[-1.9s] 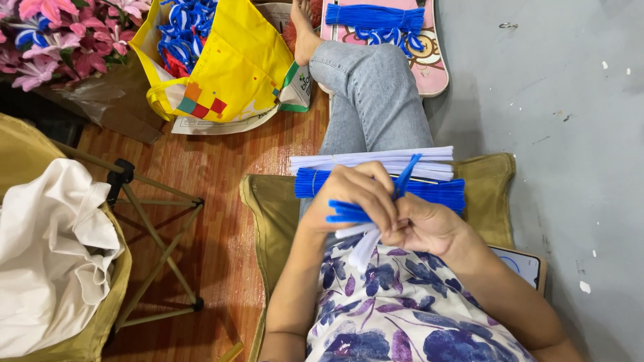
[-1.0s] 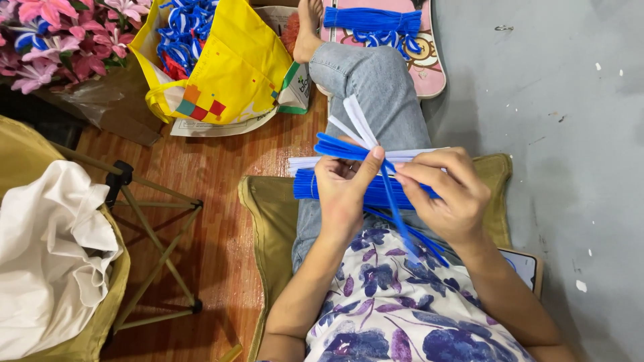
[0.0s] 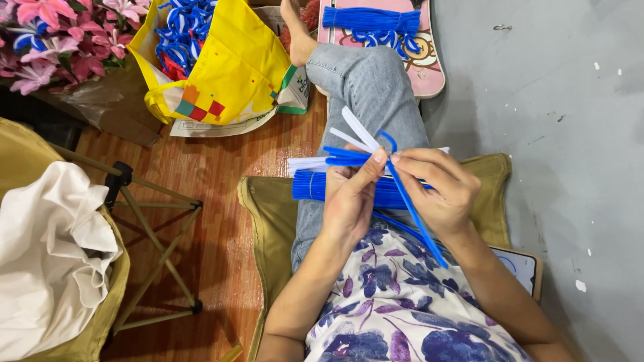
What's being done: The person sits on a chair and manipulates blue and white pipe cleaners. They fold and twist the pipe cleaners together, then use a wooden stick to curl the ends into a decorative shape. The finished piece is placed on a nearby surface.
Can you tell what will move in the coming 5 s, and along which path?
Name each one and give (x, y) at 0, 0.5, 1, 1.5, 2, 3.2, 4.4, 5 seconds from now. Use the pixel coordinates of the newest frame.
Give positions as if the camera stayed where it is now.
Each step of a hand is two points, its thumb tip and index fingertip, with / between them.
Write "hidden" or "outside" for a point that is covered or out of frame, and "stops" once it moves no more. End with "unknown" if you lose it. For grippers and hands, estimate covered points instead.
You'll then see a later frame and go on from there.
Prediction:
blue and white pipe cleaner fan: (369, 154) (378, 160) (402, 142) (397, 143) (409, 143) (410, 147) (413, 150) (361, 141)
left hand: (385, 152)/(376, 153) (400, 168)/(389, 160) (377, 157)/(390, 137) (401, 158)/(405, 149) (410, 158)/(413, 152) (407, 159)/(409, 164) (412, 162)/(403, 162) (349, 132)/(351, 140)
right hand: (395, 156)/(394, 165) (399, 167)/(403, 163) (418, 148)/(419, 142) (397, 158)/(404, 141) (415, 151)/(418, 148) (434, 142)/(442, 128) (443, 133)/(445, 132) (396, 184)/(399, 180)

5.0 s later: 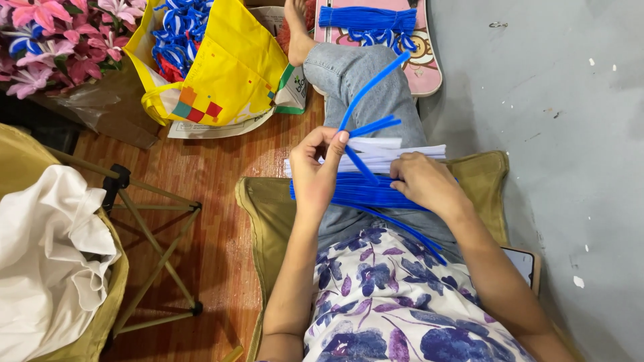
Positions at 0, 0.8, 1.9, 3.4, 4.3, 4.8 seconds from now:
blue and white pipe cleaner fan: (358, 141) (353, 143) (376, 149) (374, 170) (363, 156) (364, 155)
thin wooden stick: (407, 179) (393, 177) (475, 95) (407, 96) (398, 109) (392, 160)
left hand: (346, 132)/(348, 140) (342, 132)/(342, 149) (374, 149)/(371, 148) (377, 171)/(362, 178) (353, 145)/(351, 164) (351, 136)/(353, 159)
right hand: (395, 183)/(397, 179) (409, 177)/(403, 171) (486, 104)/(479, 91) (428, 104)/(411, 92) (423, 115)/(406, 109) (407, 160)/(398, 169)

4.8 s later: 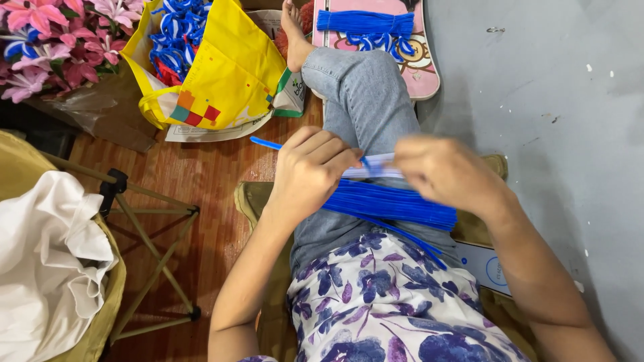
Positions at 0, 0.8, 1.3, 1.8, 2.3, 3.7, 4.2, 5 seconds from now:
blue and white pipe cleaner fan: (363, 162) (370, 167) (373, 149) (371, 165) (382, 170) (384, 170) (373, 149) (341, 128)
thin wooden stick: (390, 166) (392, 168) (395, 147) (398, 152) (394, 152) (403, 150) (478, 89) (450, 89)
left hand: (350, 143)/(352, 165) (370, 148)/(357, 161) (366, 142)/(357, 160) (374, 163)/(370, 155) (380, 165)/(375, 157) (380, 168)/(375, 176) (369, 151)/(362, 157) (345, 142)/(333, 142)
right hand: (405, 166)/(397, 175) (410, 162)/(404, 175) (409, 145)/(404, 155) (412, 148)/(404, 147) (412, 143)/(408, 150) (437, 131)/(415, 149) (571, 72)/(512, 77) (456, 109)/(450, 92)

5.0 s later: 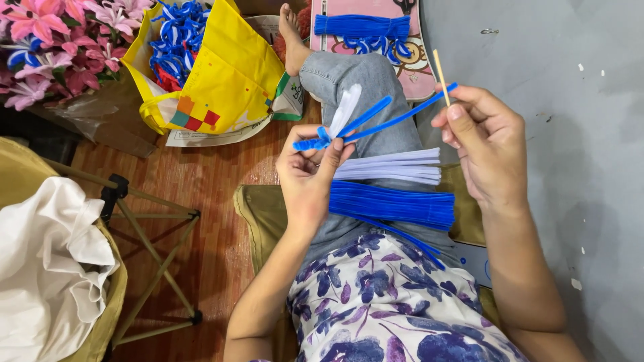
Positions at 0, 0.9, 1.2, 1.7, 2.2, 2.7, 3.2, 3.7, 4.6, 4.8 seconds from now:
blue and white pipe cleaner fan: (337, 129) (360, 172) (398, 182) (332, 108) (326, 60) (305, 114) (312, 130) (329, 158) (318, 130) (331, 146)
thin wooden stick: (444, 88) (447, 82) (385, 122) (413, 104) (335, 180) (336, 201) (374, 93) (361, 104) (372, 114) (362, 152)
left hand: (341, 142)/(329, 142) (340, 163)/(357, 161) (358, 193)/(385, 160) (346, 122)/(346, 125) (327, 67)/(313, 79) (320, 124)/(311, 120) (331, 138)/(327, 136) (346, 148)/(341, 150) (333, 140)/(326, 138) (342, 137)/(337, 141)
right hand: (450, 108)/(444, 92) (460, 94)/(457, 90) (407, 133)/(395, 141) (430, 115)/(430, 111) (359, 179)/(349, 175) (358, 186)/(358, 197) (393, 101)/(394, 110) (381, 112)/(376, 114) (386, 121)/(383, 116) (373, 150)/(358, 151)

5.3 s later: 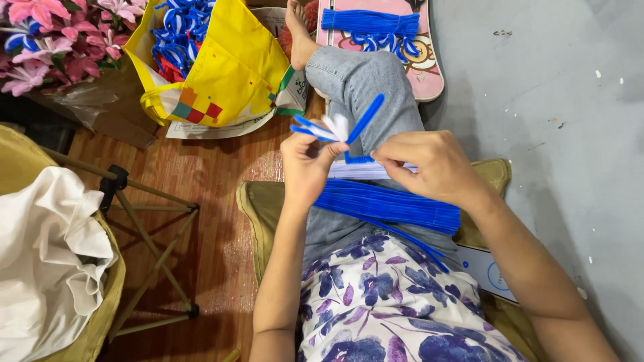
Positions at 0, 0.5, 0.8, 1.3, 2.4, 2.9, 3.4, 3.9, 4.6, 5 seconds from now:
blue and white pipe cleaner fan: (341, 133) (350, 147) (351, 136) (358, 127) (343, 115) (372, 141) (383, 134) (375, 132) (375, 134) (400, 146)
thin wooden stick: (370, 159) (377, 145) (373, 155) (389, 148) (376, 190) (388, 201) stops
left hand: (347, 144)/(340, 139) (344, 137)/(347, 144) (346, 148)/(348, 142) (358, 144)/(360, 134) (348, 132)/(344, 124) (373, 150)/(366, 144) (382, 148)/(376, 147) (378, 145)/(369, 147) (377, 147)/(374, 151) (400, 164)/(387, 171)
right hand: (384, 152)/(383, 164) (386, 143)/(384, 153) (383, 149)/(380, 159) (397, 144)/(394, 154) (387, 196)/(389, 193) (399, 143)/(385, 142) (400, 130)/(404, 125) (395, 149)/(398, 136) (479, 107)/(487, 118) (476, 76)/(487, 77)

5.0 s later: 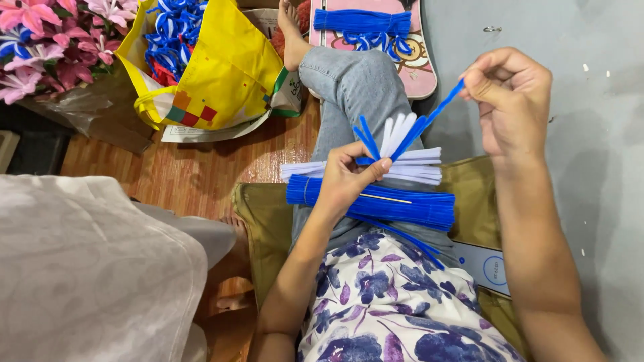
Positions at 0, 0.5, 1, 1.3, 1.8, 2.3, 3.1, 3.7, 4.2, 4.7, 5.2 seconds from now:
blue and white pipe cleaner fan: (390, 144) (378, 161) (386, 163) (391, 178) (397, 186) (400, 167) (396, 147) (386, 165) (398, 169) (390, 183) (415, 161)
left hand: (391, 161)/(379, 169) (372, 167)/(367, 170) (394, 172)/(385, 163) (396, 174)/(390, 172) (397, 174)/(394, 185) (387, 165)/(379, 171) (385, 156)/(388, 158) (410, 189)/(409, 204) (405, 188)/(407, 202) (389, 198)/(390, 217) (391, 167)/(399, 165)
right hand: (463, 72)/(474, 72) (385, 165)/(378, 158) (393, 151)/(385, 150) (396, 153)/(395, 167) (461, 77)/(475, 72) (530, 33)/(534, 31) (394, 139)/(341, 128) (381, 169)/(352, 159) (385, 169)/(346, 157) (368, 191)/(340, 176) (396, 147)/(361, 134)

